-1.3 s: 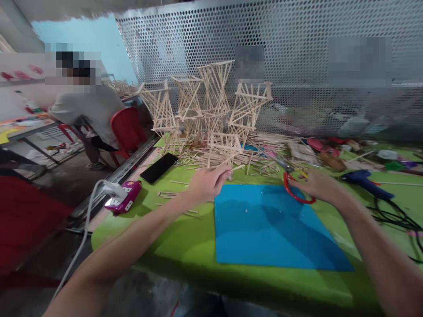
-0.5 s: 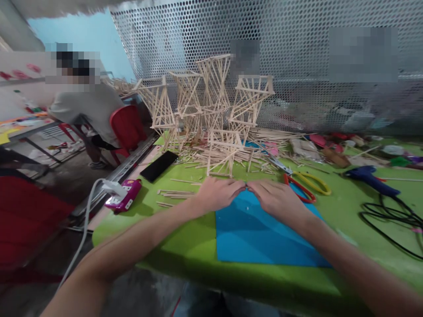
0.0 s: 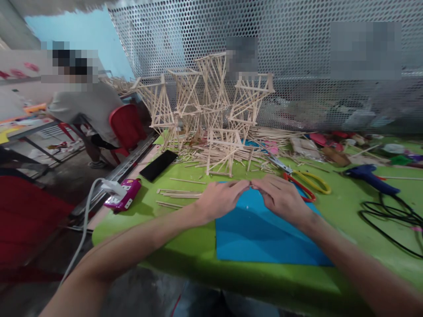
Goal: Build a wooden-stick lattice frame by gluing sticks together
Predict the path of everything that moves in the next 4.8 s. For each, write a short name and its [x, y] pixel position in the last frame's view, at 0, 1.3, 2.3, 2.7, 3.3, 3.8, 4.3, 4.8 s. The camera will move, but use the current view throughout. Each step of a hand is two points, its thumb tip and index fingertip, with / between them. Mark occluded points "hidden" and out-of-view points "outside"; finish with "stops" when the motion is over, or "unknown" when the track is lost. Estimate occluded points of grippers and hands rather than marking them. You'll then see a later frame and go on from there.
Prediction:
small wooden lattice frame: [223, 151] [223, 151] [224, 151] [227, 147] [247, 170] [251, 171] stops
thin wooden stick: [251, 184] hidden [263, 173] [270, 168] [259, 177] [254, 179] stops
left hand: [243, 190]/[246, 185] [245, 198]/[253, 198] [217, 166]/[219, 160] [215, 164]/[218, 165] [232, 185]/[235, 187] [236, 196]/[235, 189] [232, 191]/[231, 190] [230, 191]/[230, 189]
right hand: [259, 186]/[248, 187] [270, 172]/[261, 166] [259, 173]/[262, 172] [269, 167]/[267, 167] [257, 180]/[257, 182] [255, 181]/[254, 185] [267, 176]/[266, 181] [270, 173]/[269, 173]

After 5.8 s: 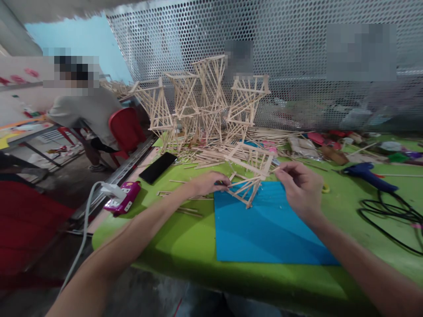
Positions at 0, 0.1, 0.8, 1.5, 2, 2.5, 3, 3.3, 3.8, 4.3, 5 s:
small wooden lattice frame: [249, 172] [249, 171] [235, 159] [238, 159] [238, 159] [238, 159] [238, 159] [238, 159] [238, 159] [239, 158] [244, 165]
thin wooden stick: [258, 177] [259, 176] [265, 185] [236, 174] [203, 162] hidden hidden hidden hidden hidden hidden
thin wooden stick: hidden hidden hidden hidden hidden hidden [194, 189] [206, 171] [246, 182] [245, 176] [251, 173]
left hand: [228, 190]/[230, 188] [227, 188]/[230, 187] [224, 179]/[223, 177] [224, 170]/[227, 170] [207, 153]/[208, 169] [199, 184]/[191, 184] [192, 183]/[192, 183] [208, 174]/[209, 175] [238, 184]/[237, 184] [231, 179]/[234, 178] [228, 177]/[232, 176]
right hand: [276, 169]/[277, 171] [279, 168]/[281, 170] [284, 168]/[287, 169] [264, 183]/[265, 188] [250, 202]/[251, 206] [249, 203]/[248, 207] [250, 203]/[248, 206] [248, 195]/[246, 198] [250, 181]/[249, 180] [253, 179]/[251, 173] [261, 170]/[259, 173]

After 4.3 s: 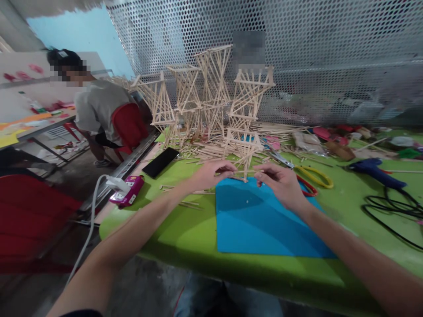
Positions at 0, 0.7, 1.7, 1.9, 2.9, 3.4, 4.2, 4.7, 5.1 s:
small wooden lattice frame: [241, 153] [246, 160] [252, 167] [252, 166] [240, 151] [229, 151] [228, 151] [230, 150] [227, 141]
thin wooden stick: [247, 171] [253, 168] [250, 175] [250, 175] [255, 190] [210, 197] [201, 195] stops
thin wooden stick: hidden hidden hidden hidden hidden hidden [212, 200] [273, 146] [251, 163]
left hand: [232, 174]/[236, 173] [229, 172]/[234, 171] [234, 188]/[235, 186] [235, 188]/[235, 186] [222, 172]/[224, 171] [218, 174]/[218, 173] [214, 168]/[218, 159] [225, 169]/[227, 169] [226, 164]/[228, 166]
right hand: [255, 174]/[253, 168] [264, 165]/[261, 168] [264, 171]/[266, 180] [263, 171]/[264, 179] [264, 182]/[264, 182] [225, 203]/[218, 203] [233, 201]/[232, 201] [260, 167]/[259, 166] [238, 180]/[239, 186]

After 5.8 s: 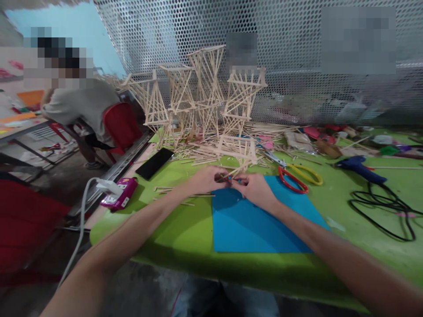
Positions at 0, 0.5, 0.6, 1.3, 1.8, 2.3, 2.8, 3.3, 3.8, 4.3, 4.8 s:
left hand: [229, 185]/[230, 183] [225, 185]/[225, 183] [225, 184]/[225, 182] [224, 186]/[223, 184] [221, 184]/[224, 182] stops
right hand: [230, 181]/[231, 188] [247, 163]/[251, 170] [247, 163]/[252, 171] [249, 163]/[249, 165] [250, 161]/[249, 161] stops

